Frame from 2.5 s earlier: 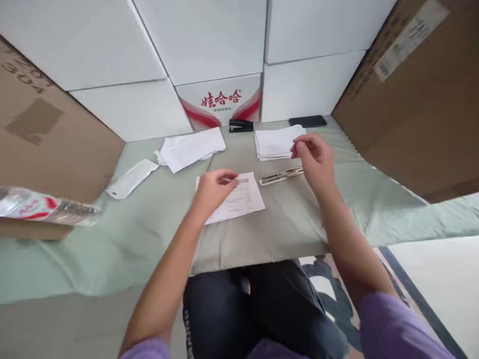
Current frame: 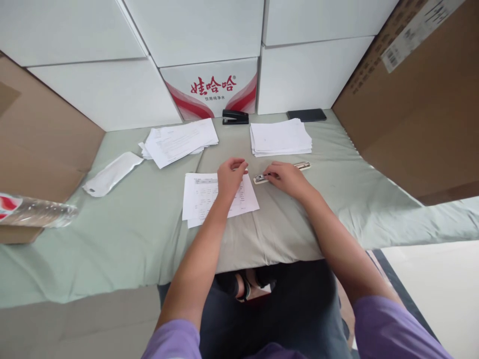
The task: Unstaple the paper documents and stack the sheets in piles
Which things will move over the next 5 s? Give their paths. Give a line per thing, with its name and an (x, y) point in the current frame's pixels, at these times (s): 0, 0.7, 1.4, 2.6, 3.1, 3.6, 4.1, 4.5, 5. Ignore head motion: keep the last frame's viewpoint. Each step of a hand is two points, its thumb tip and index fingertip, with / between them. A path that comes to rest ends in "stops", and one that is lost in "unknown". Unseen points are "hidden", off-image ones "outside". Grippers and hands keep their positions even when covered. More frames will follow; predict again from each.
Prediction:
cream stapler: (278, 174) (277, 174) (277, 174) (269, 175) (267, 176) (271, 169) (270, 169) (280, 171) (280, 171)
printed form sheets with gray header: (222, 197) (222, 197) (222, 197) (222, 197) (222, 197) (224, 198) (229, 182) (227, 184) (230, 181)
left hand: (247, 162)/(246, 162) (248, 163)/(248, 164) (256, 173)/(256, 173) (251, 171)/(255, 172) (215, 160)/(218, 158) (198, 183)/(193, 183) (201, 169)/(197, 167) (191, 168)/(188, 160) (210, 177)/(208, 171)
right hand: (268, 176)/(264, 178) (270, 176)/(269, 178) (269, 178)/(263, 179) (278, 160)/(276, 157) (266, 178)/(259, 176) (268, 172)/(263, 166) (263, 171)/(262, 165) (258, 175)/(255, 160) (258, 177)/(252, 180)

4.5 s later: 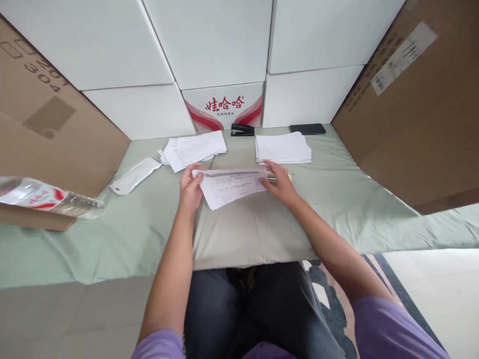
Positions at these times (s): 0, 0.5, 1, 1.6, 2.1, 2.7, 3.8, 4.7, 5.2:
cream stapler: (280, 177) (280, 177) (274, 177) (272, 176) (270, 176) (269, 176) (270, 178) (280, 172) (287, 174)
printed form sheets with gray header: (233, 185) (235, 183) (231, 188) (235, 192) (236, 193) (235, 191) (232, 194) (232, 194) (243, 189)
left hand: (203, 171)/(200, 165) (218, 180)/(217, 175) (215, 180)/(215, 183) (220, 184)/(220, 187) (220, 184)/(220, 187) (215, 181)/(213, 176) (265, 176)/(258, 178) (260, 184)/(262, 178) (251, 163)/(250, 159)
right hand: (260, 180)/(258, 167) (260, 181)/(255, 184) (276, 171)/(271, 164) (270, 172)/(268, 176) (270, 172)/(268, 178) (269, 172)/(269, 178) (268, 173)/(267, 177) (282, 163)/(280, 167) (259, 180)/(262, 184)

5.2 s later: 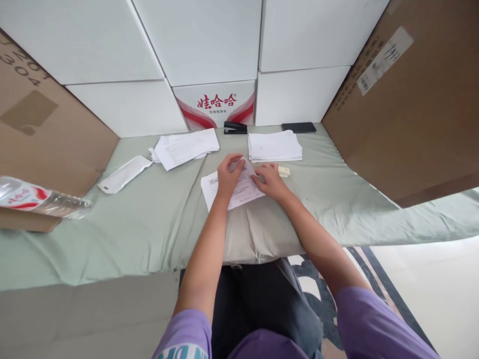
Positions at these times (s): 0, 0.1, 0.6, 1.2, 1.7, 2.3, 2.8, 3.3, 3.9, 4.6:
cream stapler: (280, 171) (280, 171) (280, 171) (280, 171) (280, 171) (280, 171) (280, 171) (280, 171) (271, 169) (269, 169)
printed form sheets with gray header: (235, 185) (240, 183) (274, 143) stops
white sheet with lines of text: (189, 147) (189, 147) (189, 147) (189, 147) (189, 147) (188, 147) (175, 143) (189, 147) (220, 163) (231, 174)
left hand: (243, 160)/(243, 157) (241, 160)/(239, 154) (239, 168)/(238, 162) (238, 166)/(239, 163) (182, 164)/(179, 155) (176, 158)/(177, 163) (174, 158)/(176, 156) (173, 163)/(165, 158) (203, 168)/(203, 167) (211, 173)/(210, 173)
right hand: (251, 177)/(254, 181) (260, 168)/(261, 175) (298, 139)/(295, 138) (258, 160)/(257, 154) (248, 170)/(243, 166) (248, 170)/(244, 166) (248, 170)/(244, 166) (250, 167)/(247, 161) (272, 159)/(274, 167) (271, 158)/(275, 168)

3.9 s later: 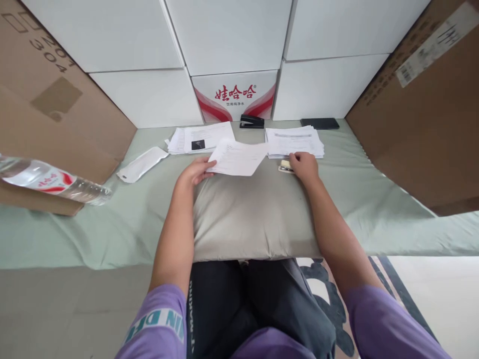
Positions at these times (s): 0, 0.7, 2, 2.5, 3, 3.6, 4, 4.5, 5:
white sheet with lines of text: (237, 158) (248, 169) (247, 161) (245, 158) (250, 174) stops
left hand: (219, 162)/(218, 161) (227, 167)/(226, 167) (231, 157)/(229, 153) (232, 155)/(231, 154) (236, 166)/(235, 167) (236, 169)/(236, 169) stops
right hand: (291, 156)/(292, 165) (290, 155)/(294, 165) (268, 158)/(264, 160) (265, 161)/(263, 166) (294, 153)/(292, 157) (290, 150)/(291, 155) (279, 152)/(279, 155) (272, 156)/(278, 162) (270, 155)/(281, 160)

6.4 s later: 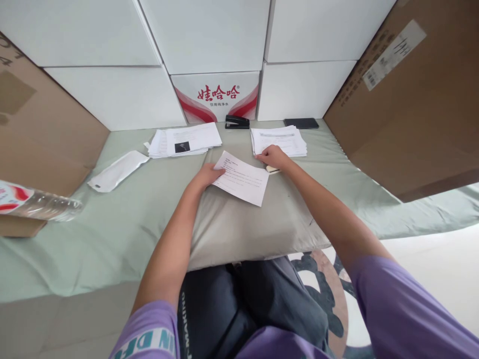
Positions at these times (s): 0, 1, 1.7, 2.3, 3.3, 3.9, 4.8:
white sheet with lines of text: (241, 178) (241, 178) (237, 177) (223, 150) (284, 141) (283, 141) (280, 134)
left hand: (227, 171)/(227, 171) (227, 171)/(227, 171) (225, 169)/(223, 170) (209, 153)/(207, 152) (211, 154)/(213, 156) (219, 159)/(222, 160) (264, 156)/(264, 156)
right hand: (255, 157)/(267, 163) (261, 157)/(262, 160) (273, 135)/(270, 150) (249, 152)/(248, 156) (269, 146)/(266, 147) (270, 146)/(266, 144) (273, 144)/(268, 146)

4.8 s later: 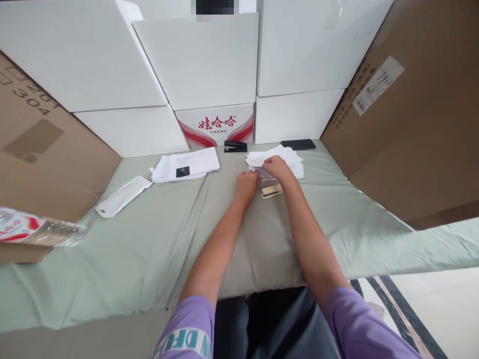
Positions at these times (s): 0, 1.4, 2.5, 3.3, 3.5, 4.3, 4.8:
white sheet with lines of text: (274, 158) (273, 158) (268, 165) (260, 167) stops
white paper slip: (203, 161) (203, 161) (203, 161) (204, 159) (206, 159) (201, 157) (217, 152)
left hand: (260, 178)/(260, 178) (250, 169)/(252, 165) (237, 165)/(239, 161) (207, 171)/(208, 167) (202, 168)/(206, 167) (194, 164)/(195, 161) (203, 156)/(202, 159)

